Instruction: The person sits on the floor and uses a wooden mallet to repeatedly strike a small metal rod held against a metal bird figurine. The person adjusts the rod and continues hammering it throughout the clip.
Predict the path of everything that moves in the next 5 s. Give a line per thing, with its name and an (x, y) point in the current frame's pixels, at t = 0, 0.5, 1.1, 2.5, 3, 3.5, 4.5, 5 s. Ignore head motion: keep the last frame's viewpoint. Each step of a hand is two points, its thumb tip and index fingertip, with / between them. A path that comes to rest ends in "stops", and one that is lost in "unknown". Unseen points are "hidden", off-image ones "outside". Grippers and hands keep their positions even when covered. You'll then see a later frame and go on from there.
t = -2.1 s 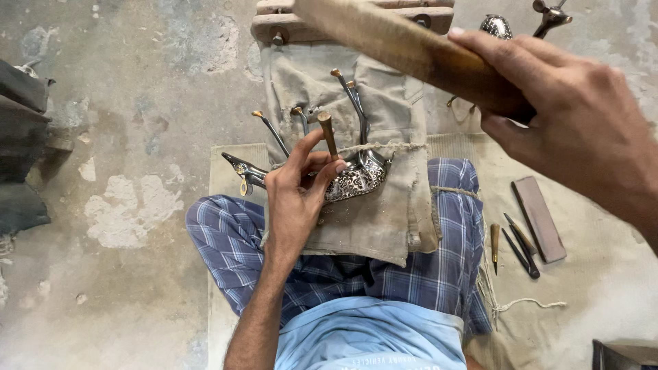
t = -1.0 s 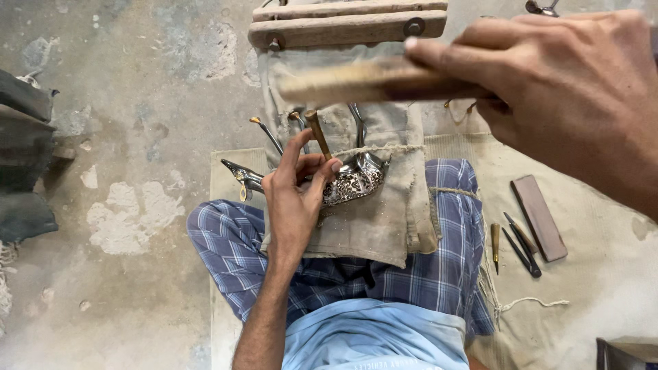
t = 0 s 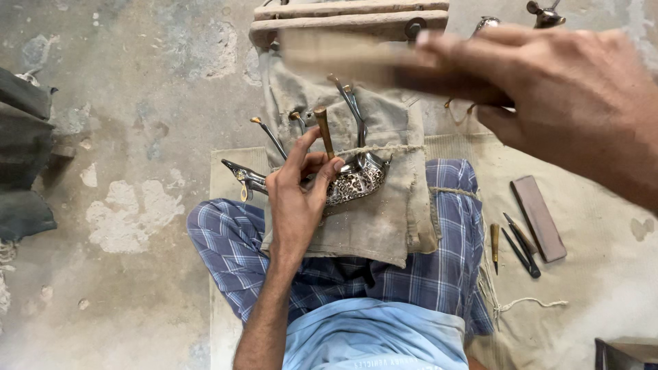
wooden mallet stick: (432, 72) (457, 102) (463, 90) (465, 90) (455, 68) (494, 106) (481, 206) (476, 206)
small metal rod punch: (325, 134) (330, 134) (342, 131) (336, 126) (341, 128) (331, 124) (430, 160) (425, 159)
left hand: (337, 164)/(323, 131) (339, 163)/(322, 129) (344, 162)/(339, 123) (345, 155)/(332, 121) (346, 158)/(336, 121) (340, 149)/(329, 113) (407, 177)/(430, 152) (403, 178)/(425, 152)
right hand: (477, 108)/(438, 46) (502, 121)/(461, 81) (503, 129)/(472, 73) (507, 119)/(473, 68) (496, 117)/(464, 40) (505, 153)/(519, 97) (467, 240)/(490, 207) (466, 240)/(492, 201)

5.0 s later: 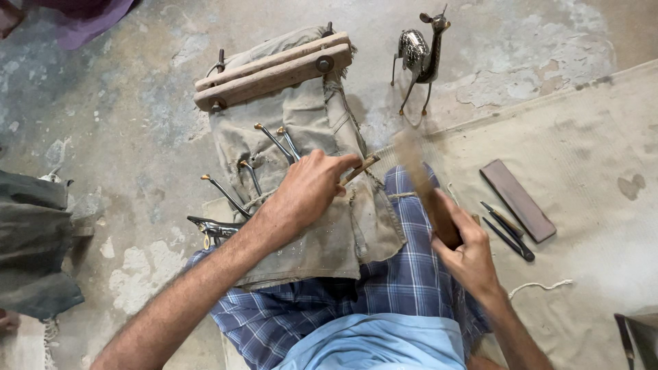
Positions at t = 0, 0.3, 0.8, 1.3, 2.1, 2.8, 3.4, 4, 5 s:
wooden mallet stick: (432, 200) (426, 202) (429, 199) (438, 199) (460, 204) (450, 216) (465, 207) (448, 210) (470, 209)
small metal rod punch: (360, 170) (359, 170) (360, 170) (362, 171) (362, 176) (361, 178) (357, 179) (357, 182) (358, 187)
left hand: (343, 192)/(358, 162) (345, 193)/(359, 165) (347, 189)/(362, 162) (346, 189)/(360, 162) (344, 194)/(365, 167) (341, 201)/(360, 172) (340, 202)/(359, 171) (338, 202)/(360, 175) (337, 203)/(359, 178)
right hand: (432, 236)/(445, 192) (438, 236)/(443, 188) (438, 238)/(443, 189) (446, 238)/(451, 187) (450, 243)/(462, 193) (451, 250)/(463, 199) (462, 247)/(468, 189) (463, 247)/(467, 195) (459, 249)/(470, 198)

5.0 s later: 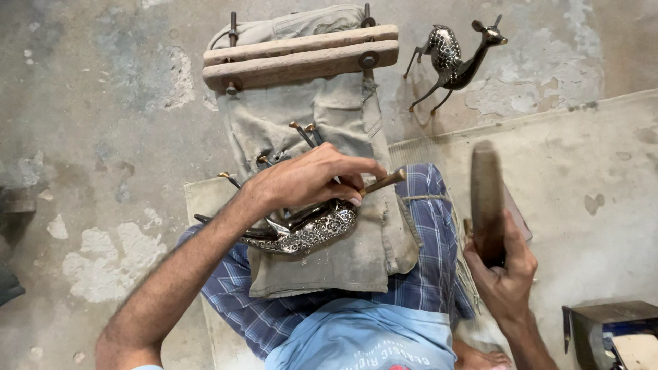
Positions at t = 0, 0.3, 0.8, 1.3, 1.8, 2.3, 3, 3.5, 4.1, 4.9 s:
wooden mallet stick: (487, 211) (464, 218) (460, 219) (469, 221) (450, 226) (441, 221) (464, 199) (379, 134) (352, 85) (430, 108)
small metal rod punch: (383, 183) (386, 185) (384, 188) (382, 186) (382, 186) (381, 186) (377, 170) (287, 189) (285, 206) (323, 158)
left hand: (360, 198)/(385, 173) (358, 200)/(386, 179) (359, 201)/(387, 182) (354, 200)/(380, 179) (353, 197)/(381, 182) (355, 192)/(378, 178) (357, 188)/(383, 163) (286, 223)/(287, 187) (283, 233)/(289, 196) (339, 178)/(315, 148)
right hand: (467, 245)/(493, 203) (468, 245)/(494, 205) (463, 251)/(483, 212) (453, 257)/(474, 212) (445, 254)/(474, 218) (443, 261)/(458, 215) (472, 231)/(479, 186) (394, 175)/(393, 141) (374, 131)/(360, 102) (450, 150)/(447, 95)

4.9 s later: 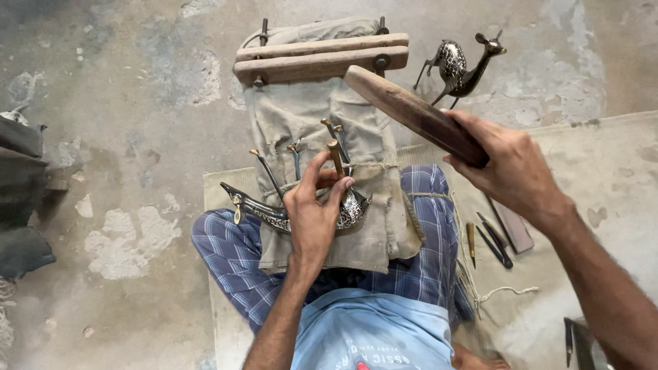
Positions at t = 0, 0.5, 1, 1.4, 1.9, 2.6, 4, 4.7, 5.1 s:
wooden mallet stick: (432, 125) (435, 114) (455, 127) (444, 119) (469, 129) (462, 125) (453, 129) (446, 130) (469, 142)
small metal rod punch: (337, 161) (339, 159) (335, 160) (336, 159) (337, 158) (338, 159) (338, 169) (342, 171) (346, 172)
left hand: (350, 180)/(331, 151) (346, 181)/(334, 152) (344, 181)/(332, 149) (348, 184)/(331, 151) (349, 183)/(332, 153) (349, 182)/(333, 151) (349, 188)/(337, 159) (352, 190)/(339, 161) (351, 191)/(346, 161)
right hand: (449, 163)/(447, 115) (461, 151)/(438, 91) (467, 144)/(428, 112) (465, 147)/(431, 101) (474, 134)/(428, 113) (469, 138)/(425, 110) (475, 137)/(427, 113) (474, 158)/(441, 107) (490, 154)/(456, 125)

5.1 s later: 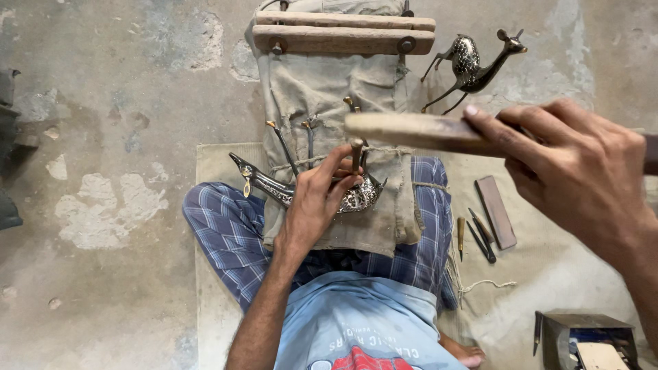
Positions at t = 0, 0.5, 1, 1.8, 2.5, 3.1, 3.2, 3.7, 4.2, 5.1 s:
wooden mallet stick: (488, 139) (480, 143) (473, 149) (471, 153) (472, 156) (470, 175) (473, 158) (469, 163) (473, 167) (475, 163)
small metal rod punch: (356, 157) (362, 156) (366, 153) (371, 153) (374, 156) (373, 156) (370, 155) stops
left hand: (358, 177)/(357, 146) (361, 179)/(360, 147) (363, 178)/(365, 144) (365, 179)/(372, 142) (365, 181)/(376, 145) (365, 183)/(375, 147) (364, 183)/(372, 146) (360, 182)/(369, 145) (361, 182)/(368, 144) (357, 180)/(366, 141)
right hand: (506, 153)/(480, 120) (496, 171)/(480, 124) (492, 186)/(483, 134) (487, 187)/(484, 137) (481, 193)/(486, 141) (482, 202)/(469, 156) (475, 196)/(485, 142) (475, 199)/(472, 147) (485, 191)/(468, 146) (487, 185)/(470, 144)

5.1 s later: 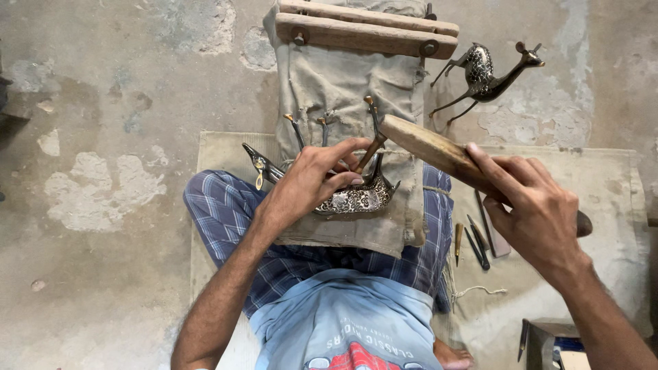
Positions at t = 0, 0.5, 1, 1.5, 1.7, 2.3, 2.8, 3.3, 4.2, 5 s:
wooden mallet stick: (475, 172) (471, 163) (479, 153) (471, 169) (465, 162) (472, 164) (463, 175) (450, 184) (449, 177) (453, 172)
small metal rod punch: (369, 154) (368, 154) (365, 157) (365, 157) (363, 157) (367, 159) (372, 163) (374, 163) (354, 151) (353, 156)
left hand: (359, 179)/(370, 140) (357, 178)/(372, 141) (354, 182)/(370, 143) (350, 183)/(366, 145) (350, 182)/(365, 145) (349, 184)/(366, 148) (350, 183)/(375, 155) (347, 182)/(374, 154) (345, 176)/(355, 141) (342, 179)/(353, 142)
right hand: (483, 194)/(473, 152) (487, 191)/(489, 147) (484, 193)/(499, 141) (481, 191)/(474, 156) (483, 192)/(482, 148) (479, 192)/(489, 146) (466, 209)/(475, 165) (468, 214)/(465, 173) (452, 206)/(468, 168) (469, 187)/(467, 152)

